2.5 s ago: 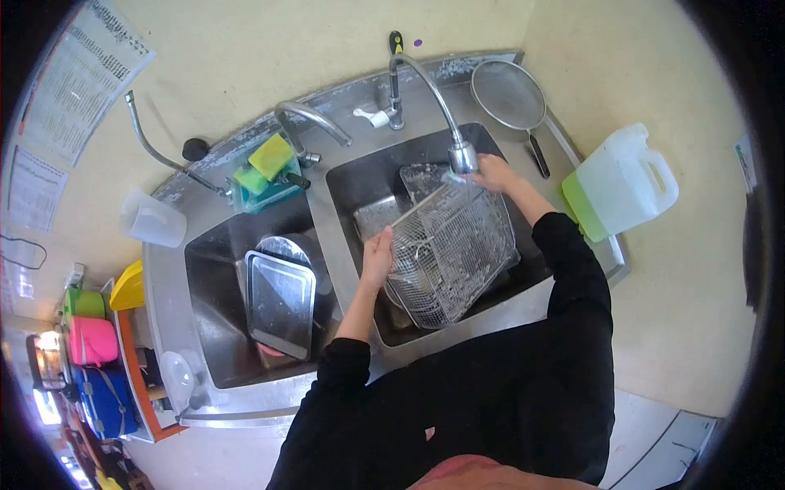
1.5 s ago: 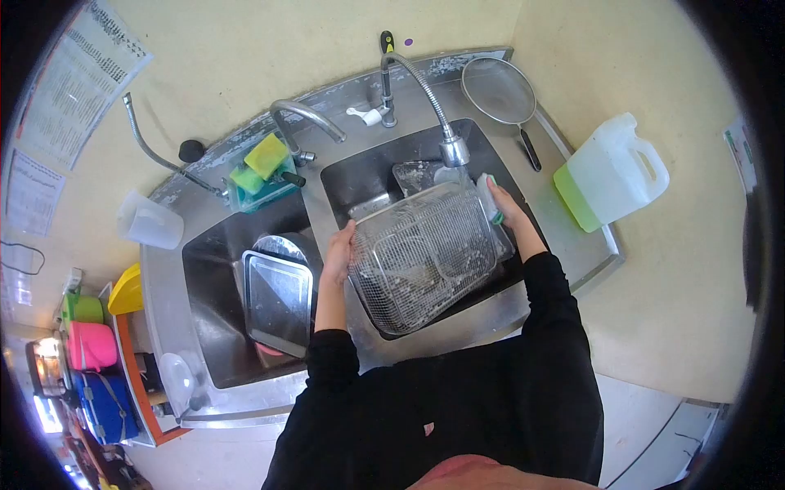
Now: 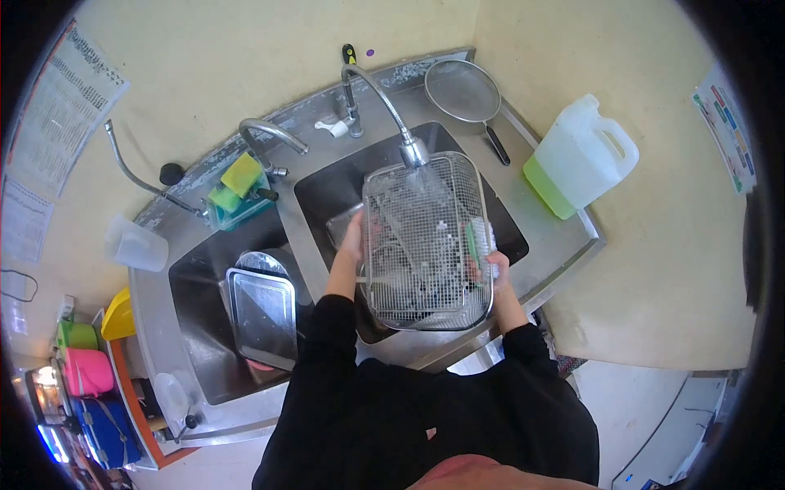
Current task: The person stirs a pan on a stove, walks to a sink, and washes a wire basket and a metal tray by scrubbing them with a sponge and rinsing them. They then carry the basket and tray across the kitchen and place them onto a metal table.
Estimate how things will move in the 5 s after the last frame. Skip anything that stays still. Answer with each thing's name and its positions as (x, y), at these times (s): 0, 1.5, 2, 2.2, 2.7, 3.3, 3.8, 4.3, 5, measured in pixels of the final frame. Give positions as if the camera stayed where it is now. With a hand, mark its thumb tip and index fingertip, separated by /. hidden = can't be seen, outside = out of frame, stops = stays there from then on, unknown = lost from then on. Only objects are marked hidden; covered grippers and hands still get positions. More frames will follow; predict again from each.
wire mesh basket: (427, 243) (396, 239) (384, 230) (384, 231) (395, 224) (401, 237) (400, 231) (417, 221) (420, 232)
green scrub brush: (480, 249) (431, 143) (397, 218) (444, 205) (483, 201) (557, 233) stops
left hand: (359, 206)/(380, 215) (334, 214)/(352, 230) (324, 209)/(343, 221) (316, 222)/(335, 234) (321, 242)/(344, 240) (329, 246)/(347, 239) (329, 247)/(346, 234) (365, 205)/(347, 202) (437, 214)/(413, 185)
right hand: (494, 258)/(469, 251) (429, 145)/(430, 138) (394, 232)/(395, 205) (440, 215)/(446, 192) (480, 205)/(494, 188) (475, 220)/(479, 206) (446, 194)/(446, 199) (469, 194)/(462, 199) (484, 219)/(473, 221)

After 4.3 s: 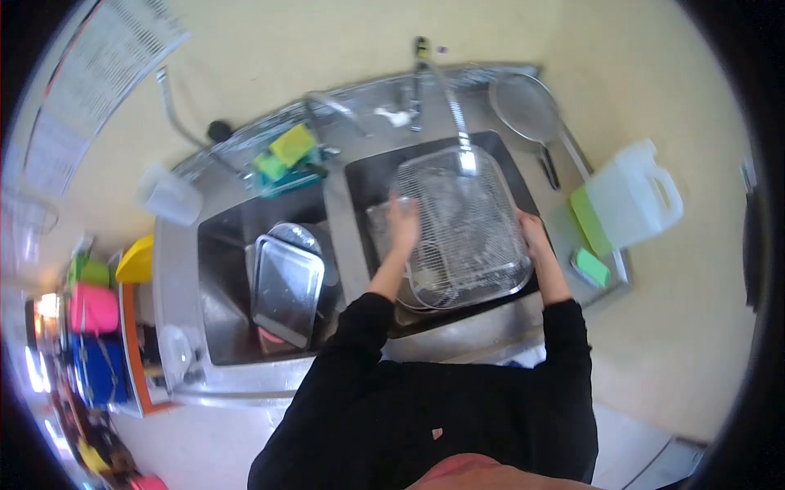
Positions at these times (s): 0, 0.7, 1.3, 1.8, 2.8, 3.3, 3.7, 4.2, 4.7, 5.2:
wire mesh basket: (462, 227) (463, 238) (447, 223) (462, 239) (471, 194) (477, 211) (473, 217) (490, 213) (458, 222) (469, 245)
left hand: (415, 201)/(396, 193) (486, 225)/(467, 191) (406, 204)/(382, 213) (410, 217)/(405, 221) (474, 207)/(471, 188) (467, 205)/(459, 191) (445, 209)/(448, 208) (434, 200)/(430, 202) (491, 234)/(483, 198) (413, 168)/(419, 180)
right hand: (517, 211)/(508, 214) (527, 239)/(515, 239) (510, 222)/(496, 223) (520, 233)/(504, 238) (507, 171)/(499, 176) (504, 185)/(490, 185) (496, 196)/(491, 184) (575, 220)/(567, 226) (544, 216)/(538, 232) (559, 220)/(542, 223)

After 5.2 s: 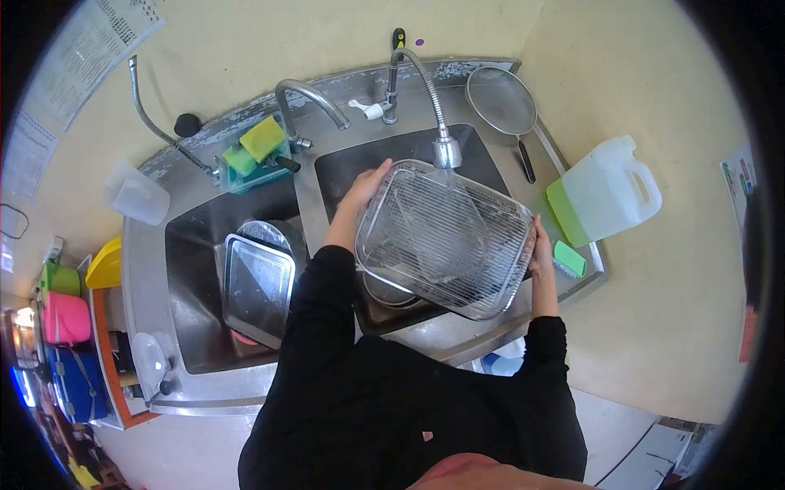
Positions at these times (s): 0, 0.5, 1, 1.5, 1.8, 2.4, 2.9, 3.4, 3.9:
wire mesh basket: (446, 239) (479, 229) (488, 255) (487, 257) (485, 256) (466, 235) (480, 238) (474, 222) (451, 216)
left hand: (388, 161)/(394, 174) (435, 169)/(439, 161) (442, 184)/(442, 184) (441, 191)/(439, 179) (457, 207)/(449, 183) (432, 226)/(394, 218) (408, 190)/(406, 188) (446, 218)/(408, 214) (442, 245)/(415, 223)
right hand: (537, 213)/(520, 217) (562, 232)/(551, 230) (570, 254)/(558, 257) (565, 249)/(554, 252) (563, 249)/(551, 250) (553, 241)/(542, 247) (563, 252)/(553, 265) (558, 229)/(545, 243) (534, 205)/(519, 216)

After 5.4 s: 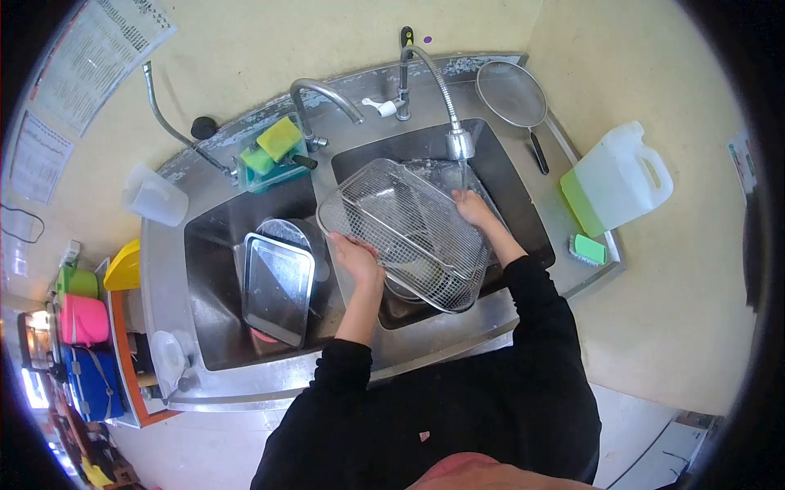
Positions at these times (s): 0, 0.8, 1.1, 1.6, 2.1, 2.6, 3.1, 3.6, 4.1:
wire mesh basket: (406, 235) (454, 244) (463, 243) (454, 205) (483, 216) (524, 229) (517, 237) (472, 219) (497, 222)
left hand: (330, 234)/(353, 241) (380, 209)/(398, 220) (387, 204)/(405, 214) (373, 215)/(397, 218) (379, 204)/(388, 209) (449, 183)/(452, 185) (432, 194)/(444, 206) (421, 182)/(393, 180) (445, 180)/(425, 174)
right hand: (447, 194)/(447, 191) (430, 181)/(430, 170) (436, 193)/(433, 181) (533, 199)/(518, 204) (571, 207)/(563, 228) (610, 216)/(596, 222) (607, 216)/(588, 216) (558, 193)/(544, 197) (586, 194)/(570, 202)

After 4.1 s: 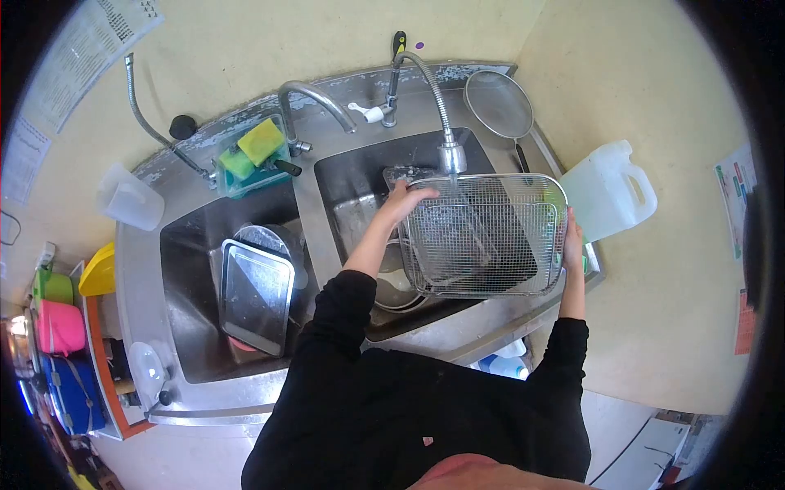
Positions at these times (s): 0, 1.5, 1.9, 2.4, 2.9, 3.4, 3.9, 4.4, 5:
wire mesh basket: (483, 235) (488, 242) (484, 228) (431, 206) (360, 236) (455, 256) (462, 293) (460, 252) (445, 233)
left hand: (434, 192)/(411, 185) (451, 187)/(427, 185) (404, 216)/(414, 226) (340, 206)/(352, 215) (279, 285)/(287, 277) (357, 291)/(374, 294) (372, 240)/(419, 245) (410, 247)/(409, 227) (386, 217)/(390, 218)
right hand: (572, 209)/(556, 217) (574, 209)/(558, 220) (563, 223)/(549, 225) (514, 192)/(497, 199) (441, 180)/(434, 180) (552, 203)/(534, 204) (512, 363)/(538, 347) (466, 310)/(473, 294) (412, 229)/(407, 207)

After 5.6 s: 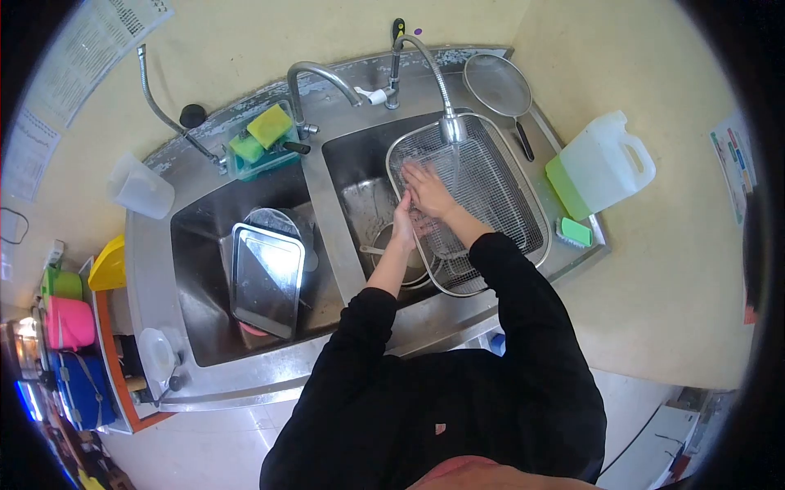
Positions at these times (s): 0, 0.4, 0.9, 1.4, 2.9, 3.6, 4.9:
wire mesh basket: (467, 203) (467, 198) (472, 196) (424, 199) (211, 340) (150, 372) (125, 411)
rectangular metal tray: (267, 279) (267, 279) (267, 279) (267, 279) (267, 279) (267, 279) (243, 272)
left hand: (406, 190)/(416, 191) (398, 193)/(419, 191) (405, 184)/(417, 183) (372, 197)/(368, 200) (205, 395)/(196, 360) (179, 389)/(193, 368) (114, 429)/(96, 398)
right hand: (414, 182)/(410, 163) (418, 203)/(409, 189) (442, 199)/(436, 180) (455, 227)/(462, 202) (254, 267)/(258, 231) (191, 371)/(152, 375) (253, 260)/(252, 255)

